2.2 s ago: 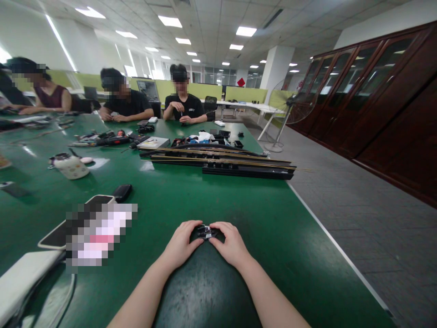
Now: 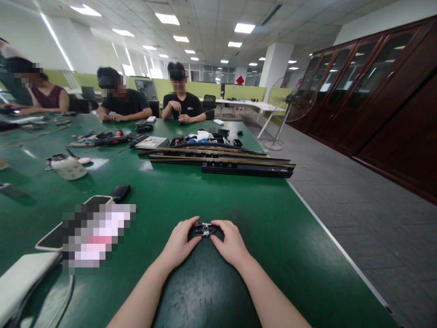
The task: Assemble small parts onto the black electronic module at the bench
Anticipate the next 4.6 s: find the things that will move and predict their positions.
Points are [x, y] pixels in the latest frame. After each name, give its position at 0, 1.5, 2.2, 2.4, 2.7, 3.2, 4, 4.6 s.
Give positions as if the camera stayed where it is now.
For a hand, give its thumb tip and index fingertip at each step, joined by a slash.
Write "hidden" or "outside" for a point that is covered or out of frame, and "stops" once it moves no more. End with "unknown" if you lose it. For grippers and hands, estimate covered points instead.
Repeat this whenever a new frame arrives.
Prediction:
small gray component: hidden [214, 226] [219, 221] [220, 221] [221, 220] stops
right hand: [214, 237]/[210, 224] [215, 231]/[213, 225] [219, 226]/[219, 220] [219, 225]/[220, 220] [220, 224]/[221, 219] [220, 223]/[222, 217] [219, 225]/[220, 217] [222, 222]/[223, 216]

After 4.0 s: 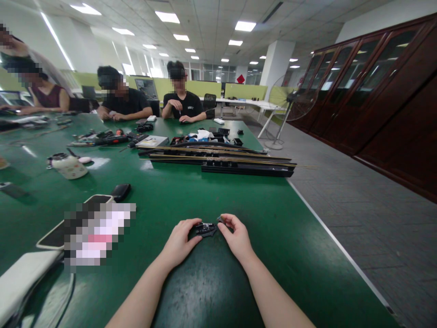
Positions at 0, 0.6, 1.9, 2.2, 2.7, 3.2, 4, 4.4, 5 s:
left hand: [199, 237]/[202, 222] [199, 236]/[202, 220] [199, 237]/[203, 221] [199, 236]/[203, 221] [199, 236]/[203, 221] [200, 235]/[203, 221] [199, 236]/[202, 222] [198, 235]/[201, 221] [200, 235]/[198, 213]
right hand: [219, 224]/[220, 217] [222, 221]/[223, 215] [219, 225]/[219, 217] [217, 228]/[216, 220] [212, 233]/[210, 225] [207, 238]/[203, 231] [209, 241]/[204, 227] [210, 237]/[209, 221] [210, 236]/[211, 221]

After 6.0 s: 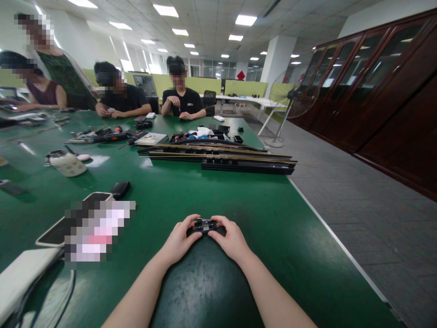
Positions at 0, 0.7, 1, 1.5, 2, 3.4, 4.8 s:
right hand: [211, 233]/[211, 219] [211, 232]/[211, 219] [211, 233]/[211, 219] [210, 234]/[210, 218] [209, 238]/[206, 228] [216, 226]/[216, 219] [221, 220]/[224, 213]

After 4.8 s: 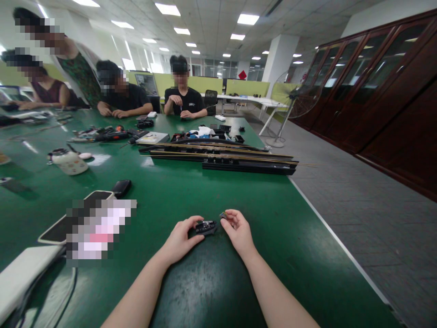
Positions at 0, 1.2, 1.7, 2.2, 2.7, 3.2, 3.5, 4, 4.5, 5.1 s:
small gray component: [223, 215] [223, 215] [216, 222] hidden hidden hidden hidden hidden hidden hidden
right hand: [222, 220]/[225, 213] [223, 219]/[224, 212] [216, 227]/[215, 219] [209, 236]/[205, 228] [210, 235]/[206, 228] [209, 237]/[205, 228] [211, 237]/[208, 220] [214, 234]/[210, 218] stops

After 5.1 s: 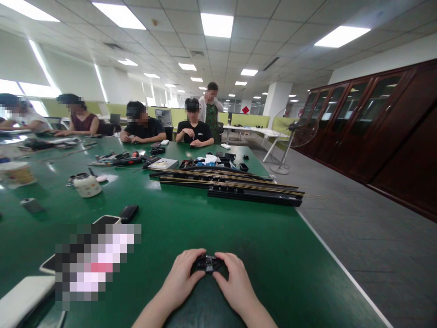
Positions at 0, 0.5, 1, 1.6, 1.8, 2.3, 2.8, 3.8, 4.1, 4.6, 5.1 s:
small gray component: hidden hidden hidden hidden hidden hidden [217, 261] [227, 251] [229, 249] stops
right hand: [219, 274]/[214, 256] [219, 272]/[214, 257] [216, 275]/[212, 262] [213, 278]/[210, 270] [213, 278]/[209, 270] [212, 277]/[209, 268] [218, 268]/[217, 260] [227, 255]/[227, 248] [229, 253]/[230, 244] [232, 251]/[232, 243] [230, 254]/[232, 245]

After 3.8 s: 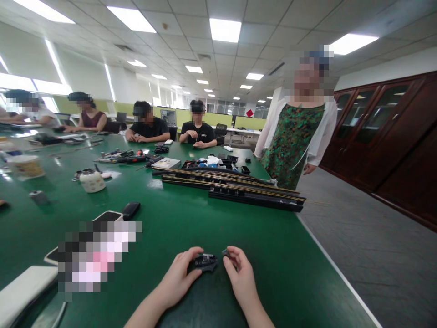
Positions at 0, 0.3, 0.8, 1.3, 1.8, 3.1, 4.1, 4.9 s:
right hand: [225, 257]/[226, 250] [228, 255]/[229, 246] [231, 253]/[231, 245] [228, 256]/[231, 246] [221, 259]/[222, 250] [211, 276]/[206, 267] [214, 275]/[214, 254] [214, 274]/[213, 255]

